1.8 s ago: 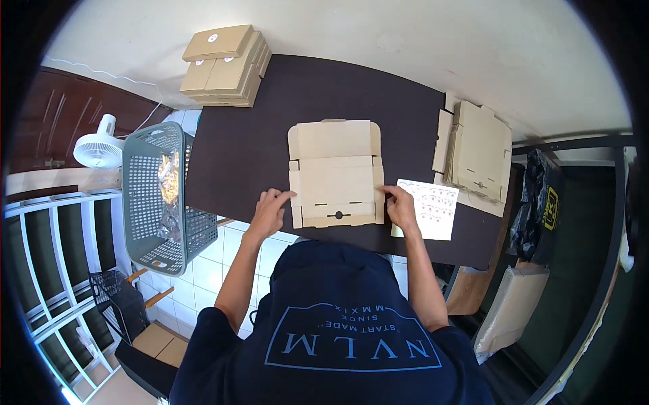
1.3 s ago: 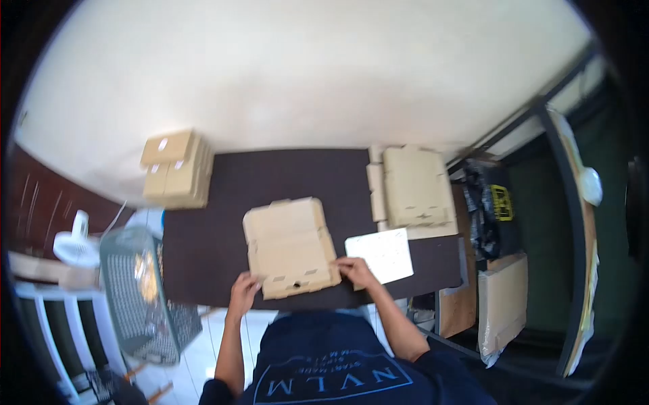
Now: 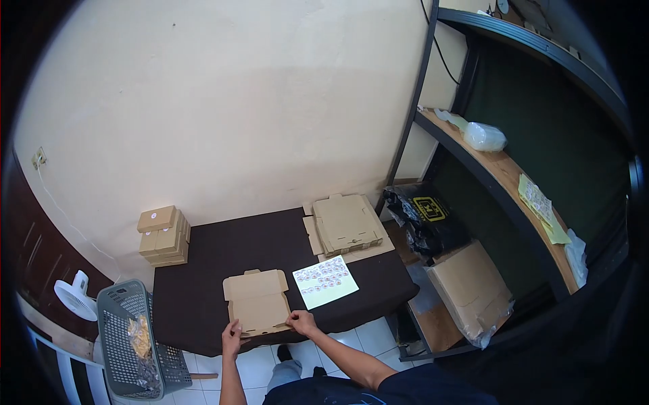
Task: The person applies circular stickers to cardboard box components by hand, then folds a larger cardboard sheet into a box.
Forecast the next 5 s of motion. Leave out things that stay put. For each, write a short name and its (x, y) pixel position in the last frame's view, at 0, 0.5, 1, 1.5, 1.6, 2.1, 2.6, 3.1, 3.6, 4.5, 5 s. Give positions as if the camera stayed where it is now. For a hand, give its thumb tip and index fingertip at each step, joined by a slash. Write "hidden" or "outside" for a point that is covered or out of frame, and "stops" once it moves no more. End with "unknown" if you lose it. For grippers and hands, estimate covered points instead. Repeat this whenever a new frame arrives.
brown cardboard mailer box: (258, 302) (251, 292) (247, 283) (242, 279) (242, 280) (241, 280) (241, 281) (247, 294) (247, 294) (251, 297) (241, 280)
sheet of round stickers: (326, 281) (326, 281) (326, 281) (326, 281) (326, 281) (326, 281) (326, 284) (352, 281) (341, 274) stops
left hand: (241, 327)/(238, 319) (240, 316)/(224, 307) (230, 299)/(221, 303) (235, 303)/(224, 294) (237, 309)/(231, 301) (257, 301)/(254, 297) (258, 301)/(256, 301) (267, 311)/(265, 311) (218, 307)/(219, 312) (227, 309)/(221, 307) (215, 286)/(212, 283)
right hand: (285, 319)/(288, 320) (275, 306)/(279, 306) (261, 300)/(270, 296) (262, 295)/(263, 291) (263, 296)/(263, 292) (265, 296)/(264, 293) (346, 284)/(357, 272) (373, 285)/(379, 282) (279, 270)/(282, 270) (264, 277)/(264, 269) (256, 265)/(259, 261)

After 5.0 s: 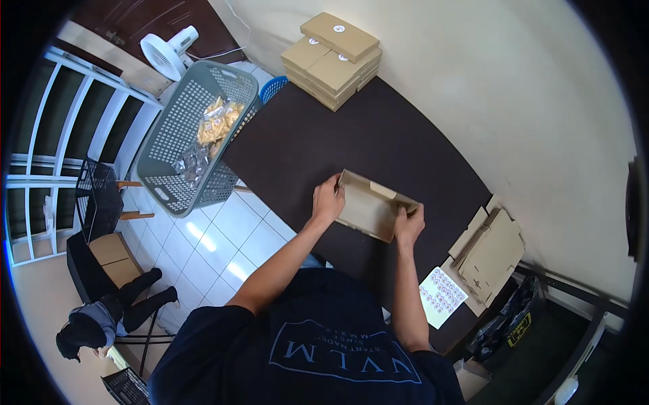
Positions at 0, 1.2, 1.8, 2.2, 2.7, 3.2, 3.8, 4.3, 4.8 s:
brown cardboard mailer box: (374, 206) (397, 101) stops
flat die-cut cardboard box blank: (493, 255) (493, 255) (491, 254) (494, 255) (436, 226) (347, 197) stops
left hand: (341, 185)/(342, 175) (351, 153)/(350, 141) (291, 186)/(292, 179) (291, 173)/(294, 169) (358, 217)/(370, 211) (332, 200)/(332, 188) (369, 204)/(376, 190) (368, 203)/(376, 189) (370, 208)/(374, 183)
right hand: (403, 207)/(410, 207) (490, 217)/(489, 221) (494, 291)/(497, 294) (503, 293)/(505, 293) (474, 276)/(476, 266) (385, 223)/(390, 210) (382, 206)/(383, 193) (384, 248)/(383, 234) (384, 214)/(391, 204)

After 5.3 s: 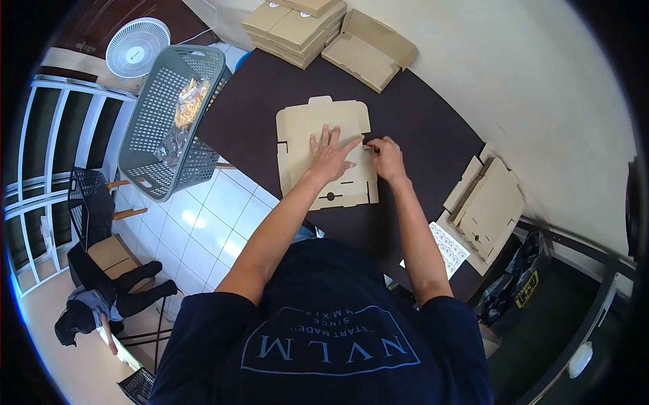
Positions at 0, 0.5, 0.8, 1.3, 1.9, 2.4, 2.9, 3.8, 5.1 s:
left hand: (352, 165)/(359, 137) (354, 165)/(363, 146) (355, 166)/(363, 145) (355, 166)/(365, 147) (357, 166)/(365, 148) (357, 165)/(366, 146) (359, 167)/(366, 148) (355, 180)/(360, 167) (356, 179)/(371, 164)
right hand: (374, 155)/(367, 142) (374, 162)/(374, 146) (370, 149)/(371, 157) (369, 153)/(369, 157) (374, 152)/(377, 157) (374, 144)/(379, 154) (373, 148)/(379, 155) (375, 176)/(379, 175) (379, 189)/(383, 185)

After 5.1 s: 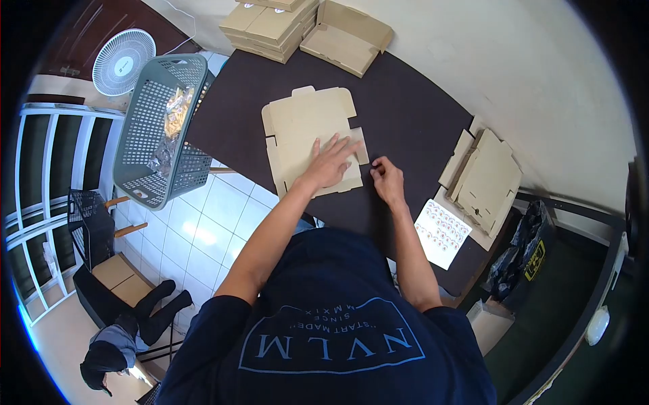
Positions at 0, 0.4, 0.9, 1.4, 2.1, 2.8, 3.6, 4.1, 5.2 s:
left hand: (346, 164)/(360, 147) (317, 197)/(313, 181) (300, 188)/(297, 183) (299, 183)/(278, 173) (293, 191)/(279, 174) (296, 192)/(280, 174) (292, 176)/(276, 167) (293, 176)/(273, 164) (281, 177)/(270, 169)
right hand: (372, 171)/(375, 167) (355, 182)/(356, 178) (361, 155)/(364, 162) (319, 184)/(332, 183) (310, 184)/(322, 180) (350, 180)/(359, 170) (346, 155)/(346, 144) (304, 174)/(318, 155) (355, 165)/(365, 146)

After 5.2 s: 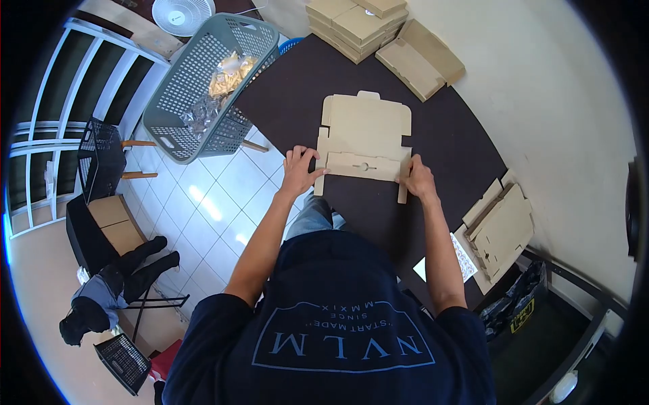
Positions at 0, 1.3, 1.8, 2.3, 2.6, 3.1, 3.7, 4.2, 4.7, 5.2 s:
left hand: (325, 171)/(316, 160) (333, 166)/(330, 151) (328, 168)/(329, 152) (332, 164)/(322, 152) (317, 152)/(312, 128) (318, 152)/(324, 139) (322, 155)/(327, 142) (320, 157)/(324, 141) (299, 160)/(304, 143) (306, 192)/(315, 173)
right hand: (397, 181)/(410, 166) (334, 194)/(333, 176) (340, 191)/(333, 174) (347, 186)/(345, 173) (345, 186)/(345, 173) (342, 181)/(345, 174) (341, 183)/(344, 174) (343, 183)/(344, 174) (342, 186)/(342, 175) (338, 175)/(334, 170)

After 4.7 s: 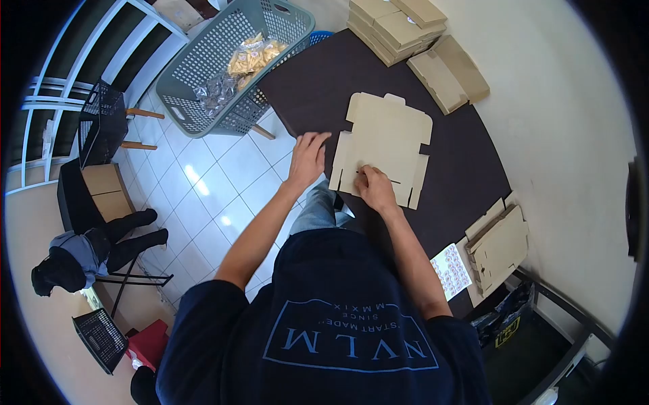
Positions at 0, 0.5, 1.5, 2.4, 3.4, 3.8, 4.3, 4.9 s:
flat die-cut cardboard box blank: (384, 150) (383, 149) (385, 150) (385, 148) (384, 148) (383, 166) stops
left hand: (321, 151)/(330, 134) (322, 184)/(335, 167) (339, 164)/(328, 161) (349, 149)/(345, 150) (356, 121)/(351, 119) (345, 166)/(359, 144) (348, 178)/(355, 152) (358, 175)/(357, 148)
right hand: (359, 183)/(360, 172) (356, 171)/(353, 166) (353, 175)/(346, 165) (400, 151)/(398, 151) (425, 142)/(424, 142) (426, 157)/(422, 157) (340, 153)/(354, 136) unknown

